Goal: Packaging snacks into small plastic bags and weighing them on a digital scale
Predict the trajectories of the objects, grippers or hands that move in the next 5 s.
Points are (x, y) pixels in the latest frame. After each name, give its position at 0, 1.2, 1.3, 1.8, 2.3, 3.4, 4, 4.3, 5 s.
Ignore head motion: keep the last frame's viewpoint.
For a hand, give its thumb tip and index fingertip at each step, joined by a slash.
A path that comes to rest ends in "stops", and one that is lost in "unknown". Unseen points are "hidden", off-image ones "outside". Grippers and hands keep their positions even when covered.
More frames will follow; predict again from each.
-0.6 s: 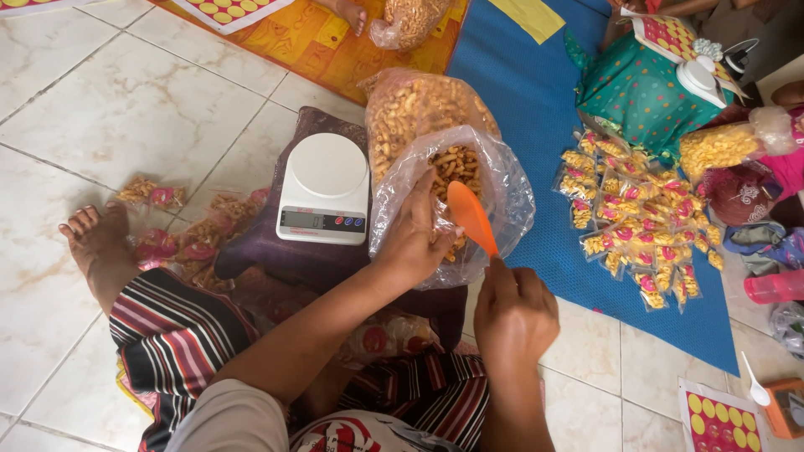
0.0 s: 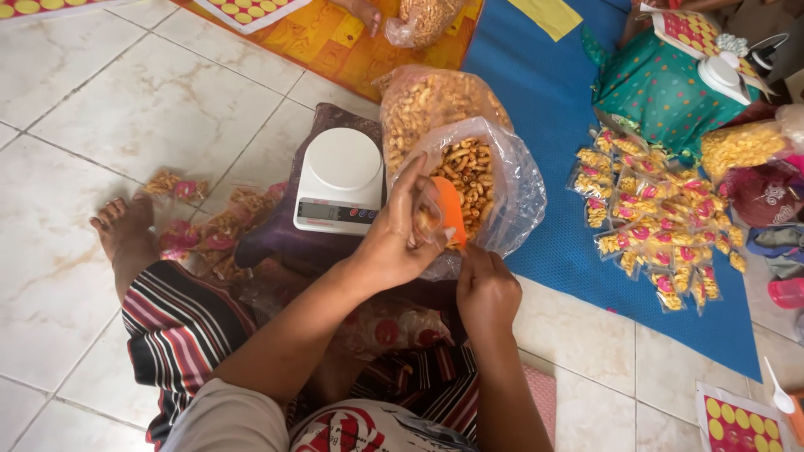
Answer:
orange plastic spoon: (454, 218) (496, 203) (474, 217) (454, 222) stops
small clear snack bag with pink label: (430, 222) (462, 211) (457, 213) (464, 219) (477, 226) (461, 303) (566, 307) hidden hidden
left hand: (444, 232)/(420, 155) (467, 227)/(451, 163) (472, 227)/(448, 166) (461, 239)/(454, 164) (465, 249)/(470, 190) (460, 290)/(463, 289) (424, 273)/(432, 249) (421, 275)/(429, 253) (465, 329)/(466, 254)
right hand: (464, 253)/(467, 248) (510, 254)/(517, 245) (480, 242)/(501, 226) (474, 223)/(478, 222) (503, 229)/(503, 230) (480, 305)/(484, 298) (582, 321)/(583, 318) outside/(573, 444) (467, 313)/(471, 304)

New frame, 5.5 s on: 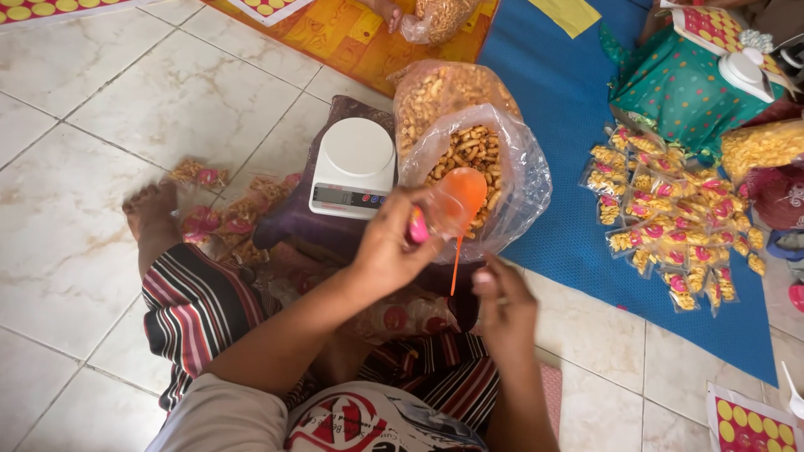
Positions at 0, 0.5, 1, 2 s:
orange plastic spoon: (466, 206) (468, 211) (472, 208) (518, 204)
small clear snack bag with pink label: (430, 218) (400, 196) (425, 206) (467, 207)
left hand: (448, 238)/(433, 193) (434, 213)/(410, 162) (446, 234)/(427, 179) (482, 222)/(464, 178)
right hand: (482, 275)/(484, 254) (486, 267)/(488, 240) (500, 260)/(492, 236) (564, 276)/(557, 254)

